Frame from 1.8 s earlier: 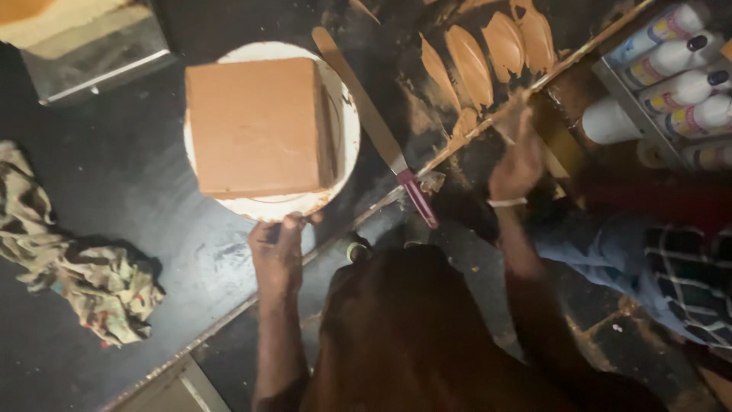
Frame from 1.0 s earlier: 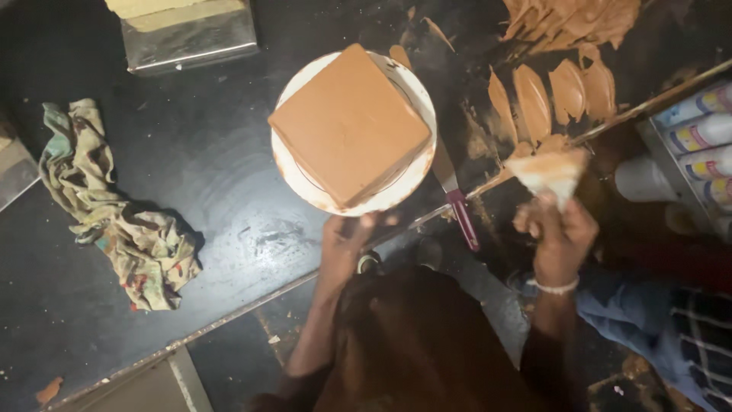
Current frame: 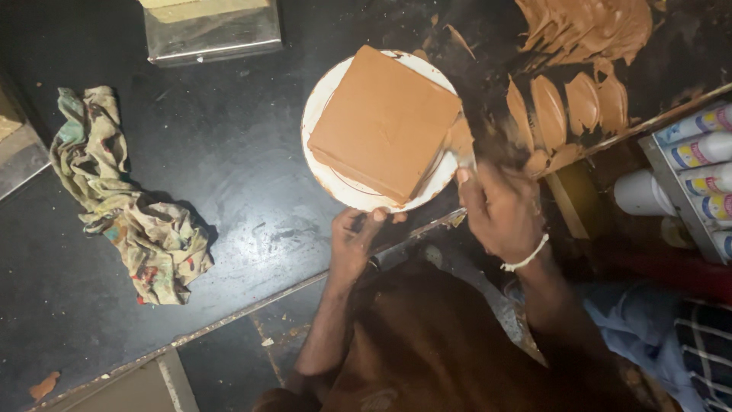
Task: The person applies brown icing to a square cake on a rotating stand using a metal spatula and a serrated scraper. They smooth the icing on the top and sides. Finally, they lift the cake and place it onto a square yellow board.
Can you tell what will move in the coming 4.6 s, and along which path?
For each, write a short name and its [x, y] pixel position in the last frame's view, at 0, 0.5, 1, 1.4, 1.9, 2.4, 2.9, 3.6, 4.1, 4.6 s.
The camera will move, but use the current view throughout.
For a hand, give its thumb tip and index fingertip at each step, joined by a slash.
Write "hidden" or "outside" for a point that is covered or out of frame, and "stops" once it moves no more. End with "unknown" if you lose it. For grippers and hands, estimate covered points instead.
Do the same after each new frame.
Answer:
square brown iced cake: [384, 124] [385, 125] [386, 124] [386, 126] [406, 124] [403, 129] [404, 127] [400, 127] [390, 126] [406, 126]
round white cake turntable: [382, 132] [387, 133] [389, 130] [390, 133] [404, 132] [400, 137] [402, 135] [408, 135] [395, 136] [406, 137]
serrated triangular scraper: [462, 140] [444, 223] [570, 177] [518, 210] [543, 109] [489, 99] [475, 190] [570, 193] [549, 227] [543, 115]
left hand: [382, 212]/[392, 209] [388, 214]/[395, 209] [401, 214]/[401, 202] [415, 214]/[416, 201] [400, 213]/[406, 208] [396, 215]/[402, 213] [399, 215]/[405, 211] [405, 216]/[407, 208] [425, 217]/[427, 203] [388, 213]/[399, 207]
right hand: [465, 174]/[474, 188] [465, 245]/[462, 251] [561, 203]/[572, 183] [522, 233]/[530, 211] [554, 138]/[538, 156] [495, 129]/[499, 145] [488, 214]/[493, 205] [565, 208]/[583, 188] [550, 243]/[554, 226] [554, 141]/[537, 153]

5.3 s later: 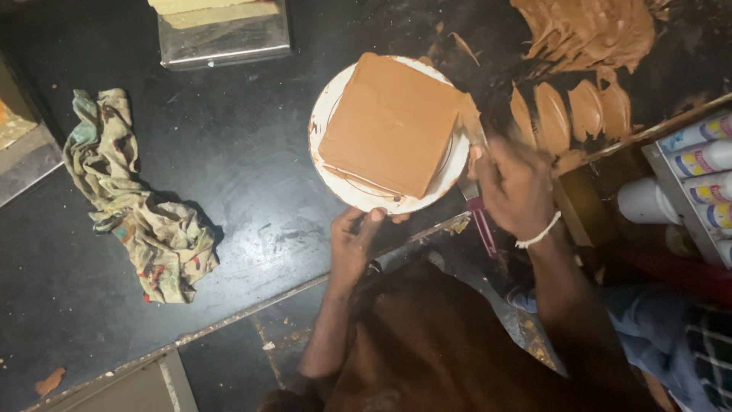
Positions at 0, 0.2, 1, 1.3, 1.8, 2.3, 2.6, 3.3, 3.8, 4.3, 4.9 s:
square brown iced cake: [391, 124] [394, 124] [385, 127] [388, 123] [374, 128] [389, 126] [394, 128] [393, 130] [394, 128] [393, 125] [384, 128]
serrated triangular scraper: [471, 119] [459, 156] [590, 178] [541, 201] [559, 188] [499, 103] [497, 104] [497, 101] [472, 153] [458, 206] [615, 226]
left hand: [381, 211]/[389, 206] [384, 210]/[391, 204] [385, 212]/[391, 210] [397, 212]/[401, 205] [389, 215]/[399, 208] [328, 187]/[347, 181] [324, 173]/[345, 180] [320, 174]/[342, 179] [320, 176]/[341, 177] [327, 182]/[347, 179] [331, 195]/[345, 195]
right hand: [480, 150]/[477, 153] [466, 183]/[471, 188] [586, 203]/[588, 187] [532, 214]/[549, 196] [556, 209]/[542, 216] [510, 126]/[499, 132] [508, 133]/[503, 138] [507, 128]/[502, 136] [477, 177]/[477, 178] [464, 225]/[466, 217] [599, 246]/[585, 235]

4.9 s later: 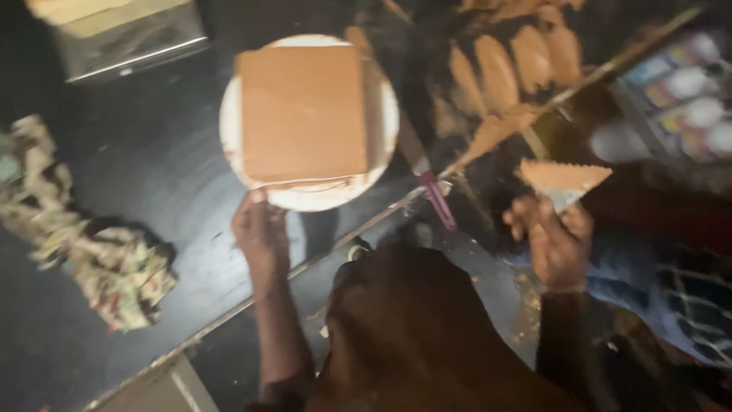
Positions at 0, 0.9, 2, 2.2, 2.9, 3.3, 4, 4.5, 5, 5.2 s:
square brown iced cake: [303, 113] [287, 103] [302, 102] stops
serrated triangular scraper: [563, 182] [548, 161] [344, 67] [337, 79] [361, 181] [362, 118] [311, 175] [358, 136] [343, 96] [320, 108]
left hand: [258, 194]/[276, 192] [273, 192]/[287, 202] [321, 199]/[335, 192] [325, 196]/[338, 189] [351, 192]/[357, 172] [284, 193]/[304, 194] [310, 193]/[325, 191] [295, 192]/[311, 187] [297, 195]/[309, 193] [304, 194]/[314, 191]
right hand: [548, 205]/[534, 196] [552, 173]/[555, 161] [391, 94]/[401, 104] [384, 106]/[399, 113] [411, 196]/[410, 197] [410, 140]/[415, 143] [375, 186]/[381, 186] [416, 156]/[406, 145] [400, 120]/[409, 133] [379, 126]/[388, 136]

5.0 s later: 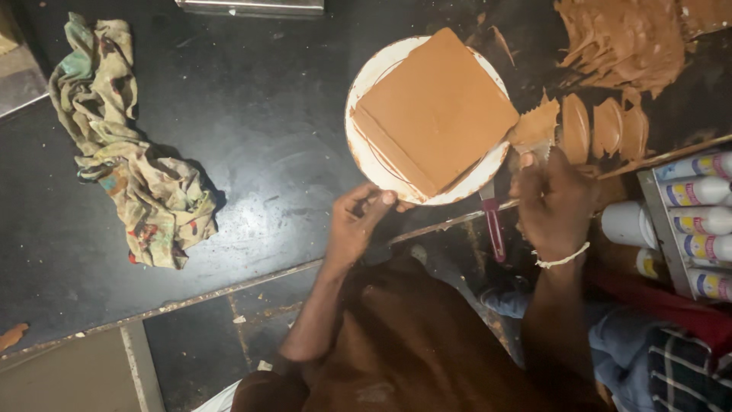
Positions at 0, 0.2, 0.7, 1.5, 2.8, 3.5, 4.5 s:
square brown iced cake: [435, 112] [435, 110] [435, 108] [444, 118] [398, 114] [432, 114] [432, 130]
round white cake turntable: [428, 120] [427, 120] [428, 117] [446, 130] [398, 129] [425, 123] [436, 140]
serrated triangular scraper: [536, 128] [522, 134] [474, 194] [663, 223] [445, 243] [385, 225] [385, 225]
metal spatula with maroon handle: [487, 192] [487, 192] [487, 192] [487, 192] [487, 192] [490, 192] [527, 222]
left hand: [391, 196]/[399, 198] [398, 198]/[404, 198] [404, 199]/[411, 192] [417, 208]/[419, 199] [387, 210]/[391, 202] [371, 190]/[375, 185] [368, 189]/[374, 180]
right hand: [529, 162]/[529, 176] [513, 161]/[512, 173] [473, 217]/[477, 215] [650, 235]/[657, 224] [465, 251]/[457, 258] [480, 197]/[501, 177] [528, 264]/[538, 242]

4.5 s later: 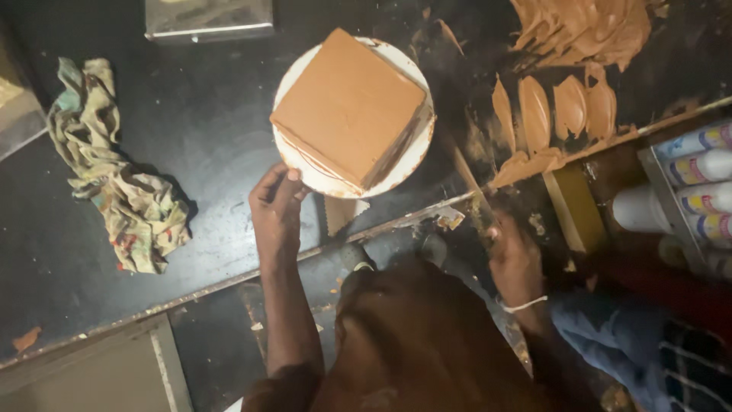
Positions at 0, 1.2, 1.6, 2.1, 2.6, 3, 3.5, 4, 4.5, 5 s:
metal spatula with maroon handle: [476, 190] [514, 148] [505, 182] [584, 231] [518, 222] [555, 200] [572, 165] [465, 216] [606, 172] [580, 154]
left hand: [294, 171]/[304, 163] [308, 176]/[309, 163] [308, 176]/[309, 165] [302, 176]/[303, 169] [302, 178]/[305, 168] [303, 177]/[307, 168] [302, 178]/[306, 171] [300, 178]/[302, 169] [294, 174]/[297, 164] [303, 177]/[306, 170]
right hand: [488, 234]/[494, 210] [507, 182]/[510, 139] [502, 216]/[493, 184] [570, 259]/[590, 222] [515, 243]/[524, 225] [551, 231]/[549, 193] [562, 170]/[570, 142] [465, 227]/[467, 203] [586, 190]/[588, 148] [560, 158]/[565, 139]

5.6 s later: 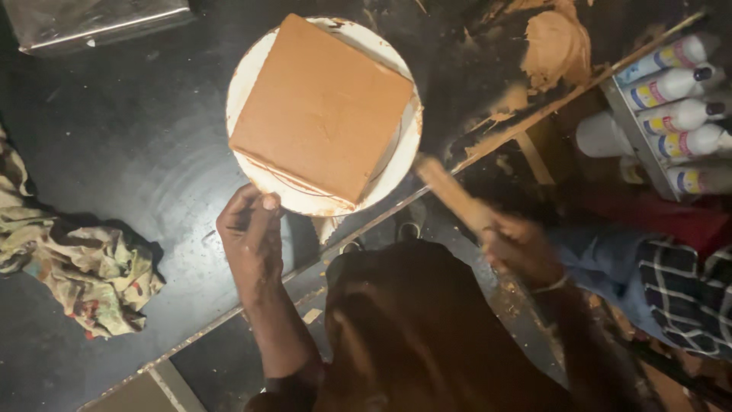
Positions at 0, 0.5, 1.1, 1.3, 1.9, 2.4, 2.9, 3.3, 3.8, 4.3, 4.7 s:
square brown iced cake: [321, 110] [314, 111] [311, 104] [309, 106] [319, 110] [310, 110] [304, 109] [323, 120] [315, 119] [308, 112] [309, 123]
round white cake turntable: [324, 117] [323, 117] [327, 111] [327, 111] [338, 114] [323, 117] [314, 118] [327, 124] [318, 124] [315, 120] [316, 132]
metal spatula with maroon handle: [474, 213] [478, 157] [618, 139] [632, 115] [499, 165] [556, 137] [503, 124] [524, 135] [517, 160] [475, 182] [512, 135]
left hand: [270, 199]/[272, 187] [265, 200]/[268, 185] [279, 194]/[277, 185] [280, 192]/[280, 186] [295, 199]/[296, 192] [277, 203]/[277, 188] [269, 207]/[271, 191] [274, 200]/[277, 188] [267, 204]/[270, 191] stops
right hand: [488, 233]/[478, 206] [493, 195]/[490, 182] [611, 152]/[613, 138] [626, 113]/[647, 90] [502, 191]/[500, 181] [547, 172]/[569, 133] [523, 175]/[511, 131] [517, 164]/[524, 131] [518, 194]/[514, 171] [501, 207]/[497, 164] [525, 190]/[517, 148]

